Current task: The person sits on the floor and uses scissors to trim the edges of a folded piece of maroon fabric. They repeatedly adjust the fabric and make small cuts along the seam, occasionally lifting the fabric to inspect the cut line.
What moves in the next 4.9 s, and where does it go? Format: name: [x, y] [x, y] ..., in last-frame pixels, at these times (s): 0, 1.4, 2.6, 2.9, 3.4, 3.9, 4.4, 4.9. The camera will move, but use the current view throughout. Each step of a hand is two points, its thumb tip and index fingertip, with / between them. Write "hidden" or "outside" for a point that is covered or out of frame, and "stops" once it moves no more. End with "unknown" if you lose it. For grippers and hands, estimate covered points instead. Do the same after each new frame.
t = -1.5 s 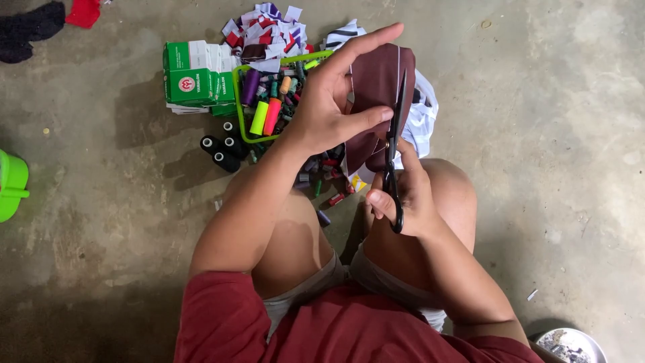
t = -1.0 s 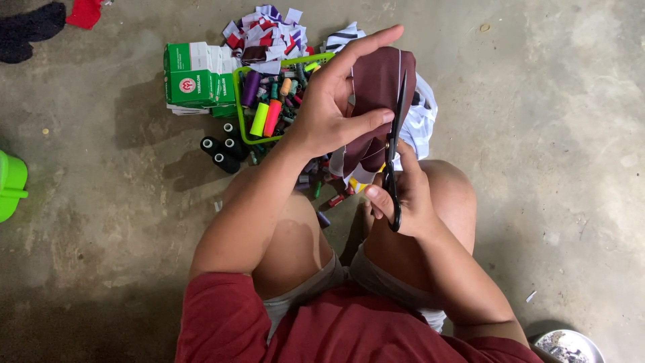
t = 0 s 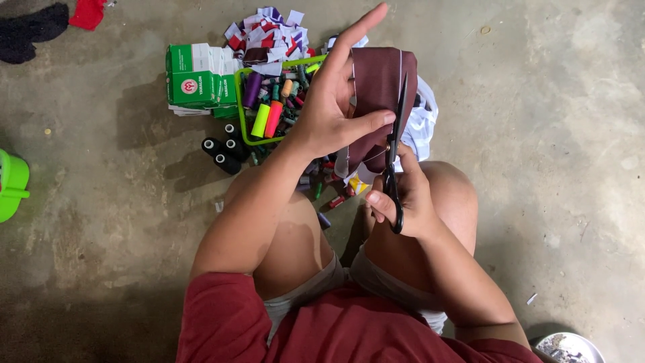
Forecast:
left hand: [398, 111]/[379, 10] [396, 110]/[380, 13] [394, 113]/[377, 9] [393, 112]/[377, 9] [395, 118]/[386, 13] [394, 117]/[384, 12] [394, 116]/[383, 15] [394, 118]/[397, 29]

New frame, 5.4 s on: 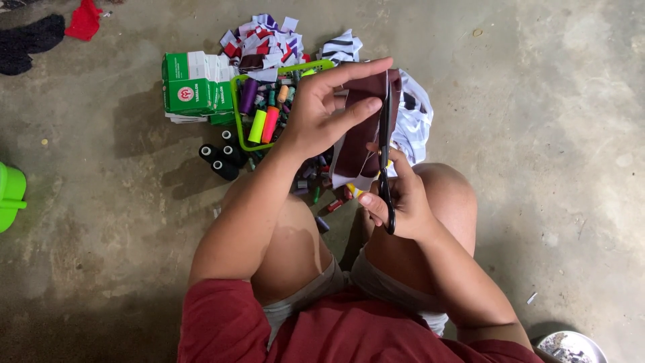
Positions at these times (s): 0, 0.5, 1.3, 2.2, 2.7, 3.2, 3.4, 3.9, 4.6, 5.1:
black scissors: [384, 154] [380, 156] [377, 161] [377, 163] [390, 156] [390, 154] [389, 152] [389, 151] [382, 156] [443, 129]
maroon fabric piece: [367, 125] [357, 131] [357, 119] [353, 109] [374, 115] [375, 113] [374, 114] [374, 115] [359, 102] [388, 160]
left hand: [378, 102]/[387, 64] [371, 91]/[383, 69] [360, 82]/[369, 57] [366, 97]/[331, 6] [389, 118]/[371, 26] [387, 119]/[370, 27] [387, 120]/[363, 21] [390, 122]/[363, 17] [372, 101]/[329, 12] [407, 169]/[434, 139]
right hand: [362, 195]/[368, 150] [362, 197]/[365, 149] [363, 203]/[360, 156] [372, 209]/[360, 160] [371, 196]/[376, 154] [369, 188]/[374, 151] [369, 187]/[373, 152] [367, 185]/[374, 152] [359, 194]/[367, 159] [387, 155]/[435, 120]

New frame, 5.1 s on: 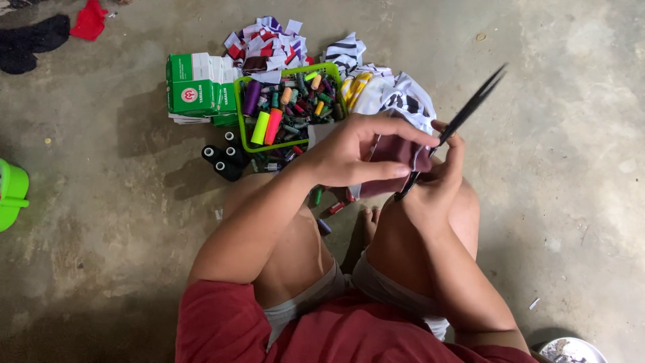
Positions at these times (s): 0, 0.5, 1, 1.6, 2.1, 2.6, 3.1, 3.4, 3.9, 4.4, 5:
black scissors: [446, 133] [442, 128] [440, 129] [434, 130] [466, 132] [446, 131] [460, 134] [462, 135] [464, 132] [472, 134] [471, 133]
maroon fabric piece: [391, 163] [366, 171] [371, 183] [369, 201] [381, 186] [372, 195] [381, 147] [380, 153] [374, 163] [379, 164] [384, 150]
left hand: [411, 173]/[437, 144] [381, 109]/[388, 104] [365, 145]/[389, 131] [365, 180]/[398, 171] [401, 137]/[409, 117] [368, 154]/[387, 166] [377, 98]/[390, 81] [376, 104]/[391, 89] [355, 113]/[380, 106] [361, 108]/[390, 103] [379, 111]/[393, 79]
right hand: [390, 158]/[438, 125] [394, 155]/[429, 131] [395, 159]/[421, 125] [396, 163]/[418, 130] [415, 156]/[449, 127] [400, 162]/[433, 131] [408, 156]/[446, 130] [408, 148]/[452, 124] [410, 148]/[454, 124] stops

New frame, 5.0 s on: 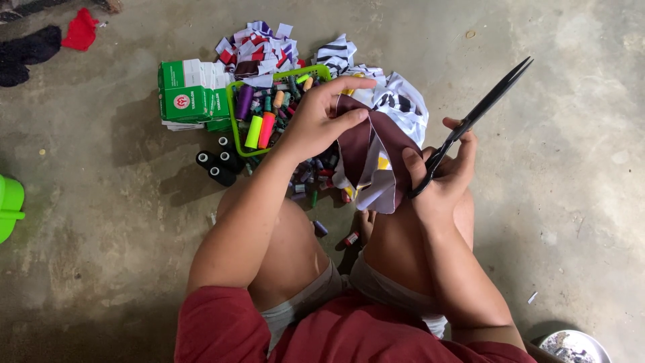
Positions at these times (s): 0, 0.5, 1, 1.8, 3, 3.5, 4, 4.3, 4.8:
black scissors: [461, 129] [463, 129] [462, 129] [434, 125] [377, 157] [371, 158] [375, 155] stops
maroon fabric piece: [375, 149] [373, 158] [373, 147] [365, 146] [342, 111] [342, 111] [356, 117] stops
left hand: [368, 110]/[380, 78] [353, 103]/[371, 88] [354, 91]/[377, 74] [365, 108]/[376, 79] [351, 90]/[340, 42] [356, 99]/[341, 40] [370, 111]/[356, 44] stops
right hand: [405, 148]/[445, 124] [404, 150]/[445, 124] [406, 152]/[445, 125] [388, 156]/[419, 125] [383, 201]/[366, 145] [380, 207]/[359, 149] [373, 203]/[364, 147] stops

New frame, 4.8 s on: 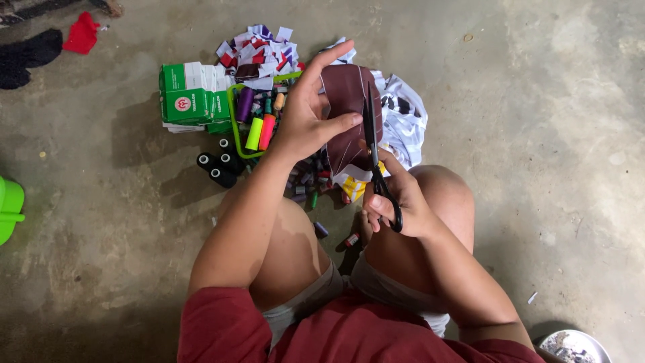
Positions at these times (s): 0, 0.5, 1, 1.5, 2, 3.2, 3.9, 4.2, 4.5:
black scissors: [373, 153] [376, 152] [376, 151] [377, 151] [373, 154] [445, 129] [436, 125] [441, 126] [447, 127]
maroon fabric piece: [350, 118] [354, 120] [355, 120] [356, 120] [338, 105] [374, 175] [370, 152] [366, 146] [363, 143]
left hand: [363, 114]/[350, 47] [367, 121]/[352, 45] [368, 121]/[350, 41] [370, 121]/[349, 36] [345, 95]/[325, 36] [375, 162]/[403, 147] [375, 120]/[386, 102] [374, 117]/[381, 95] [372, 111]/[374, 90]
right hand: [372, 199]/[361, 149] [375, 198]/[363, 145] [375, 196]/[365, 146] [375, 197]/[366, 145] [367, 205]/[364, 150] [392, 154]/[435, 123] [386, 150]/[427, 120] [389, 149]/[432, 120] [393, 146]/[443, 117]

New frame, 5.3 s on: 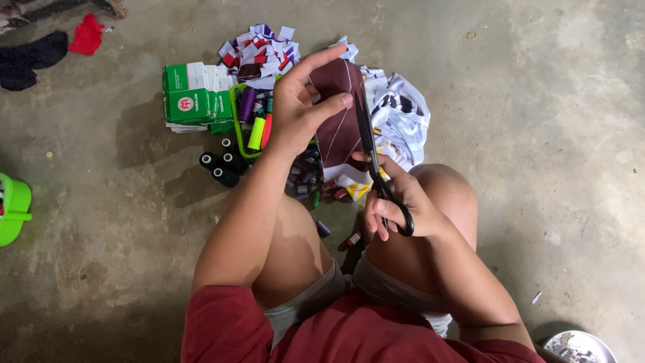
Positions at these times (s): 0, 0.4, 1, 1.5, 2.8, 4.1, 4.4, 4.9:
black scissors: [370, 158] [368, 157] [378, 158] [380, 158] [377, 154] [445, 118] [425, 129] [373, 159]
maroon fabric piece: [339, 115] [339, 113] [356, 123] [359, 123] [357, 121] [374, 169] [362, 148] [342, 109]
left hand: [353, 97]/[343, 51] [356, 105]/[346, 47] [375, 123]/[366, 64] [378, 126]/[369, 66] [375, 126]/[364, 60] [374, 155]/[395, 123] [366, 106]/[371, 89] [350, 98]/[338, 46]
right hand: [375, 203]/[355, 157] [374, 203]/[355, 155] [366, 200]/[364, 155] [366, 196]/[363, 155] [363, 192]/[361, 155] [400, 146]/[444, 101] [385, 157]/[421, 119] [373, 196]/[359, 156]

